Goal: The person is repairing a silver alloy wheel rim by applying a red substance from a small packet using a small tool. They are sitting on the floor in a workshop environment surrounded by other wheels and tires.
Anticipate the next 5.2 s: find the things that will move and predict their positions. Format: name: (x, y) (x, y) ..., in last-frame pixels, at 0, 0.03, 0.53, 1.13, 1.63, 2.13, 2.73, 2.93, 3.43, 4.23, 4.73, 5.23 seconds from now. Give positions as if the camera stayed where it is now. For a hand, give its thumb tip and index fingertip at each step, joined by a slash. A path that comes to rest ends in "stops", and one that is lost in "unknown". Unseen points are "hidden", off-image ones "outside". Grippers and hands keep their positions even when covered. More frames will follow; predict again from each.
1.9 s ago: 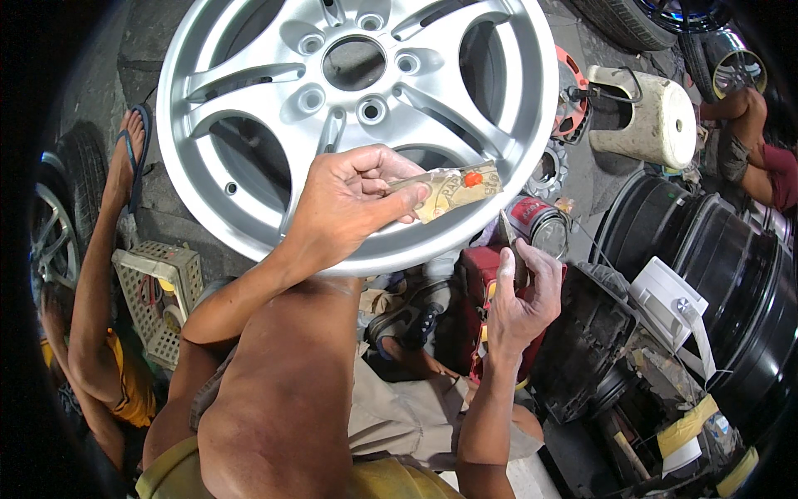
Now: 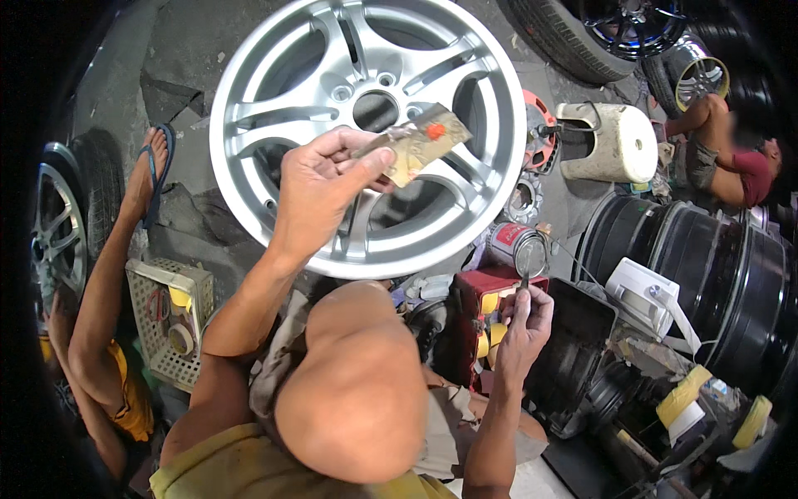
silver alloy wheel rim with five split spokes: (373, 119) (373, 119) (373, 119) (373, 119) (374, 110) (372, 117) (388, 127) stops
brown paper piece with red putty: (418, 142) (402, 137) (231, 156) (277, 78) (273, 129) (292, 124) (333, 204) (316, 183) (377, 207) (271, 121) (338, 154) (320, 122)
small putty knife: (525, 282) (522, 289) (524, 349) (483, 297) (439, 243) (446, 288) (541, 222) (548, 232) (520, 283) (464, 309) (432, 312) (426, 277)
left hand: (383, 157)/(384, 146) (371, 153)/(373, 142) (201, 195)/(219, 177) (254, 76)/(265, 76) (260, 111)/(278, 103) (279, 107)/(296, 98) (312, 195)/(313, 195) (295, 176)/(300, 172) (357, 190)/(373, 182) (241, 131)/(253, 122) (309, 171)/(315, 166) (296, 142)/(299, 141)
right hand: (525, 294)/(521, 293) (523, 299)/(520, 298) (517, 363)/(510, 352) (424, 217)/(434, 193) (428, 238)/(429, 231) (458, 273)/(435, 287) (541, 223)/(522, 220) (544, 236)/(526, 236) (521, 291)/(515, 291) (464, 323)/(460, 316) (436, 322)/(435, 316) (427, 286)/(436, 278)

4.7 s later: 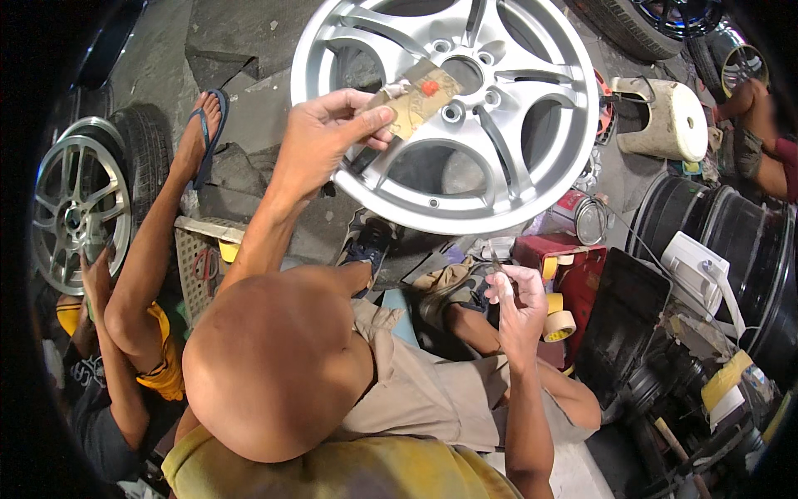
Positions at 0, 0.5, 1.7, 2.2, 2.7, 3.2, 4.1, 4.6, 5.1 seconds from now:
brown paper piece with red putty: (415, 97) (395, 68) (391, 94) (453, 216) (410, 82) (465, 187) (465, 184) (441, 142) (442, 141)
small putty knife: (497, 267) (496, 228) (468, 273) (491, 306) (487, 289) (482, 256) (482, 254) (492, 266) (491, 265)
left hand: (386, 112)/(390, 109) (372, 85)/(372, 86) (368, 105)/(372, 108) (434, 210)/(434, 205) (388, 89)/(390, 88) (439, 183)/(443, 180) (437, 181)/(443, 176) (409, 141)/(412, 136) (407, 140)/(412, 133)
right hand: (501, 277)/(501, 272) (497, 237)/(507, 229) (463, 280)/(473, 275) (495, 319)/(503, 312) (481, 296)/(488, 284) (487, 275)/(492, 255) (485, 274)/(492, 256) (492, 280)/(499, 268) (490, 279)/(498, 266)

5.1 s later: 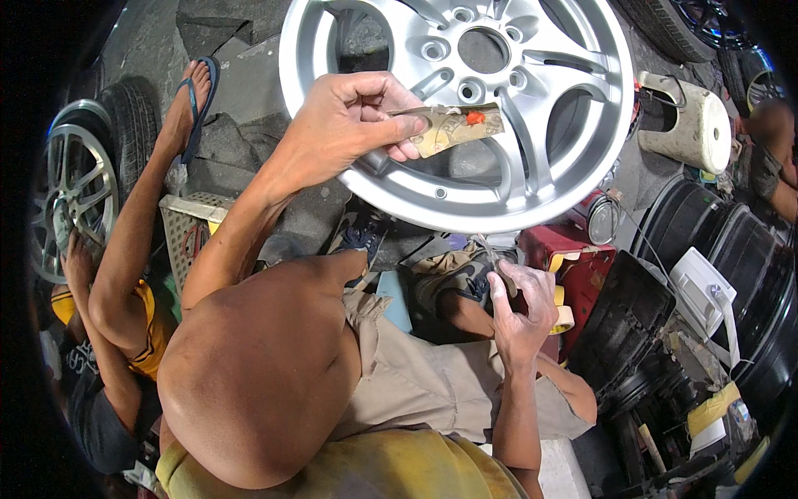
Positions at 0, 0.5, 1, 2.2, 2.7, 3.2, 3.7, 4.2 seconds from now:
brown paper piece with red putty: (458, 127) (459, 127) (439, 90) (415, 61) (414, 62) stops
small putty knife: (497, 264) (500, 264) (491, 267) (442, 244) (445, 245) (409, 236) (405, 229) (408, 229)
left hand: (416, 123)/(422, 114) (419, 122)/(425, 115) (400, 91)/(404, 86) (378, 71)/(384, 67) (378, 72)/(384, 66) (370, 67)/(375, 64) (373, 70)/(378, 64) (375, 70)/(381, 64)
right hand: (495, 279)/(506, 267) (497, 280)/(509, 268) (488, 282)/(496, 267) (450, 266)/(452, 246) (451, 265)/(456, 247) (415, 254)/(419, 235) (412, 247)/(416, 228) (415, 245)/(419, 227)

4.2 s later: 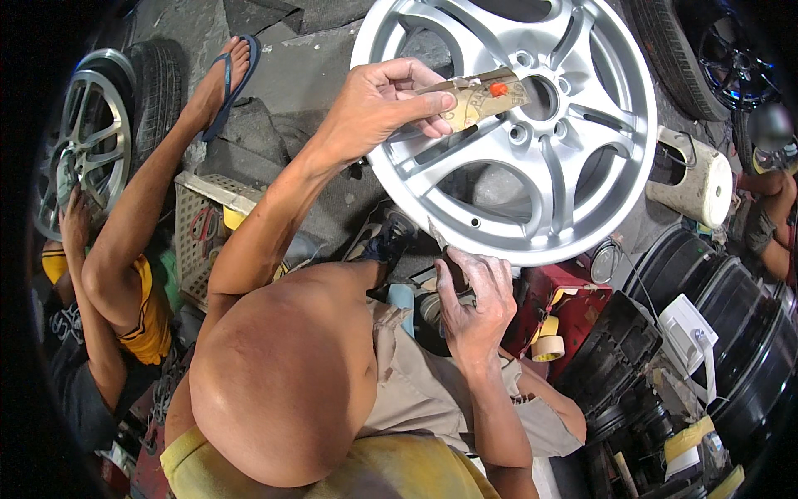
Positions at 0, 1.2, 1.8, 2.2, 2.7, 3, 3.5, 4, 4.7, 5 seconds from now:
brown paper piece with red putty: (480, 99) (472, 102) (507, 157) (522, 179) (534, 198) (531, 186) (524, 166) (515, 154) (516, 153) (518, 169)
small putty knife: (445, 252) (456, 305) (535, 299) (539, 277) (541, 260) (541, 259) (566, 266) (541, 251) (539, 249) (546, 247)
left hand: (450, 100)/(452, 95) (443, 104)/(442, 102) (476, 151)/(478, 147) (494, 171)/(492, 167) (506, 191)/(507, 185) unknown
right hand: (448, 268)/(456, 252) (466, 312)/(469, 301) (530, 309)/(541, 300) (540, 300)/(552, 295) (540, 292)/(560, 277) (538, 291)/(558, 274) (568, 288)/(579, 271) (551, 269)/(555, 249) (550, 267)/(553, 248) (557, 270)/(562, 251)

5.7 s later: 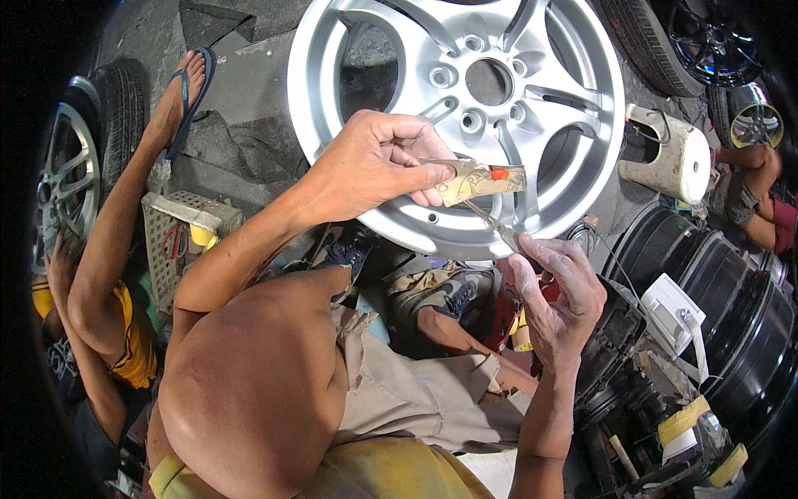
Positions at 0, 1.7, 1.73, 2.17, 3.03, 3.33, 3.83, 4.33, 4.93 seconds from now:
silver alloy wheel rim with five split spokes: (484, 87) (484, 87) (484, 87) (484, 87) (484, 87) (484, 86) (475, 74) (495, 81) (495, 81)
brown paper piece with red putty: (481, 181) (471, 160) (471, 159) (471, 159) (408, 23) (396, 36) (391, 73) (408, 125) (384, 35)
small putty knife: (503, 230) (505, 238) (505, 239) (505, 239) (561, 278) (530, 263) (598, 230) (573, 255) (540, 287)
left hand: (450, 174)/(451, 169) (438, 155)/(440, 147) (438, 155)/(439, 147) (437, 154)/(439, 146) outside (408, 9)/(407, 15) (394, 39)/(379, 48) (376, 105)/(379, 106) (341, 56)/(342, 52)
right hand: (516, 264)/(528, 239) (518, 258)/(521, 237) (519, 258)/(521, 237) (519, 258)/(521, 237) (562, 286)/(558, 270) (534, 268)/(522, 265) (602, 226)/(587, 223) (663, 186)/(656, 178) (540, 300)/(536, 296)

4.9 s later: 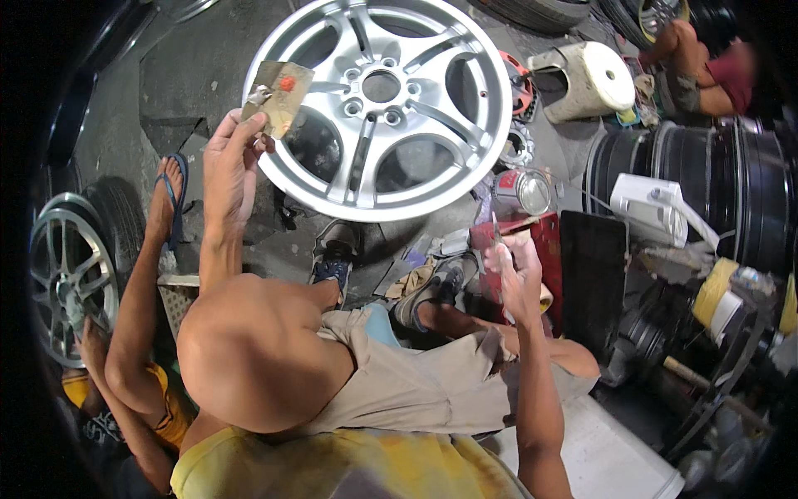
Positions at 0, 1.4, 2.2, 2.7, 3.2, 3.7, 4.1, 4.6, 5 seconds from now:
brown paper piece with red putty: (277, 96) (240, 123) (226, 131) (231, 127) stops
small putty knife: (497, 233) (428, 225) (380, 214) (376, 210) (375, 211) (392, 204) (391, 203) (382, 206) (385, 203)
left hand: (258, 117)/(259, 115) (223, 151)/(229, 138) (213, 160)/(218, 147) (216, 158)/(221, 144) stops
right hand: (503, 243)/(500, 243) (422, 231)/(423, 231) (396, 224)/(388, 209) (393, 213)/(384, 201) (391, 214)/(384, 203) (389, 207)/(390, 201) stops

